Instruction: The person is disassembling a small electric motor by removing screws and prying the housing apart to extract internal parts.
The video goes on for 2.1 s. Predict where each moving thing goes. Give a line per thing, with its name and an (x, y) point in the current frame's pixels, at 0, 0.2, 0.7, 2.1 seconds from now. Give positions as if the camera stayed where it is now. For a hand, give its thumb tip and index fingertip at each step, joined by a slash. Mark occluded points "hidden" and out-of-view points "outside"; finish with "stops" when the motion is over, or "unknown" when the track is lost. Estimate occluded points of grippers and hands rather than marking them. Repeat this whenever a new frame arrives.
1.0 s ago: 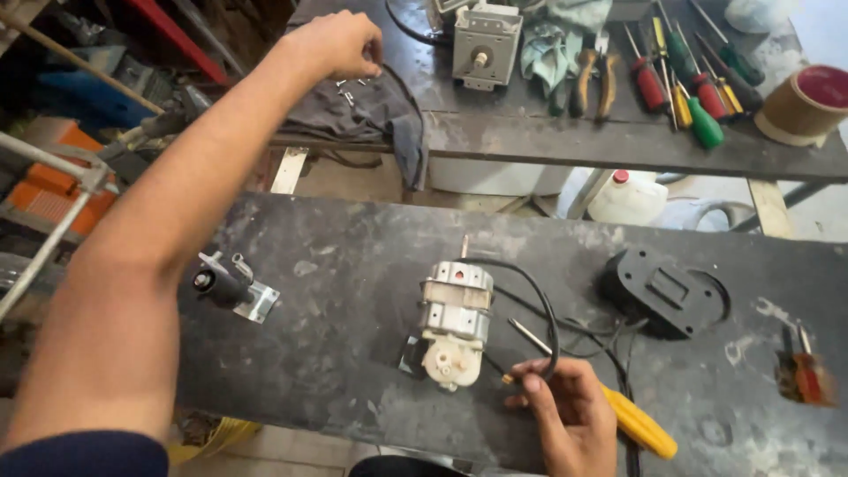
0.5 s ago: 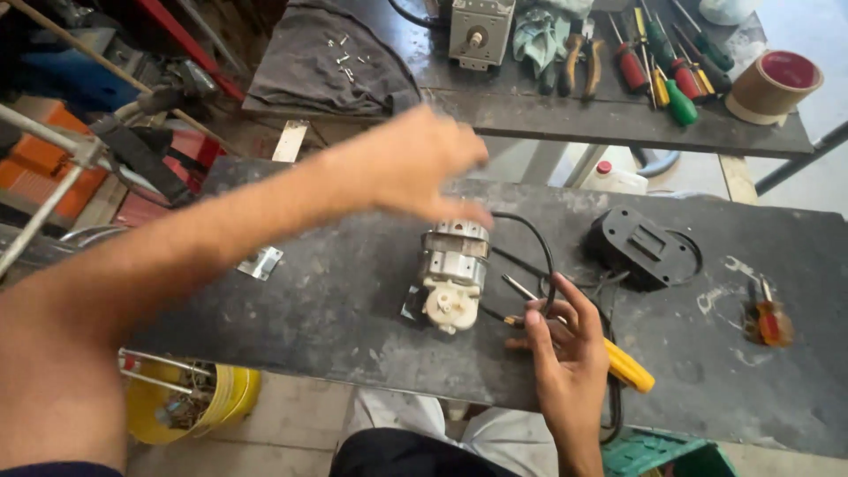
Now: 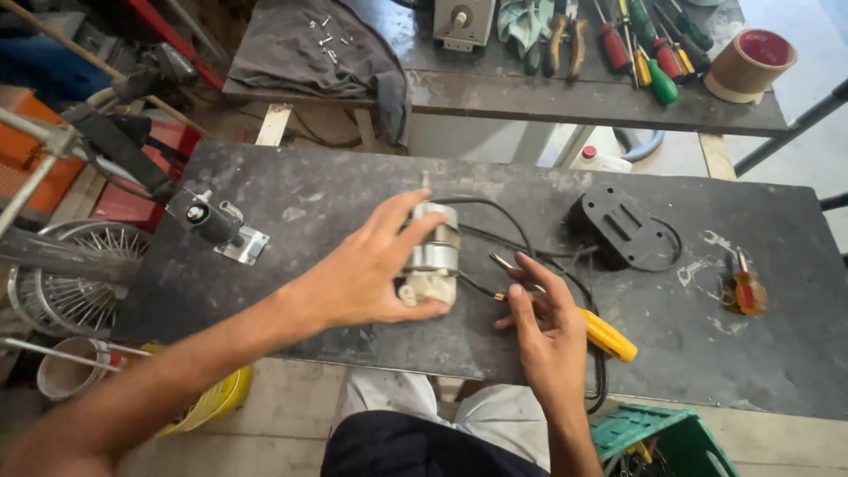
small metal electric motor with white gearbox and black cord: (431, 257) (402, 250) (400, 267) (449, 311)
left hand: (445, 310)/(446, 222) (409, 306)/(379, 210) (386, 333)/(344, 293) (429, 367)/(439, 267)
right hand: (515, 288)/(518, 256) (500, 293)/(514, 248) (468, 322)/(483, 262) (447, 368)/(457, 264)

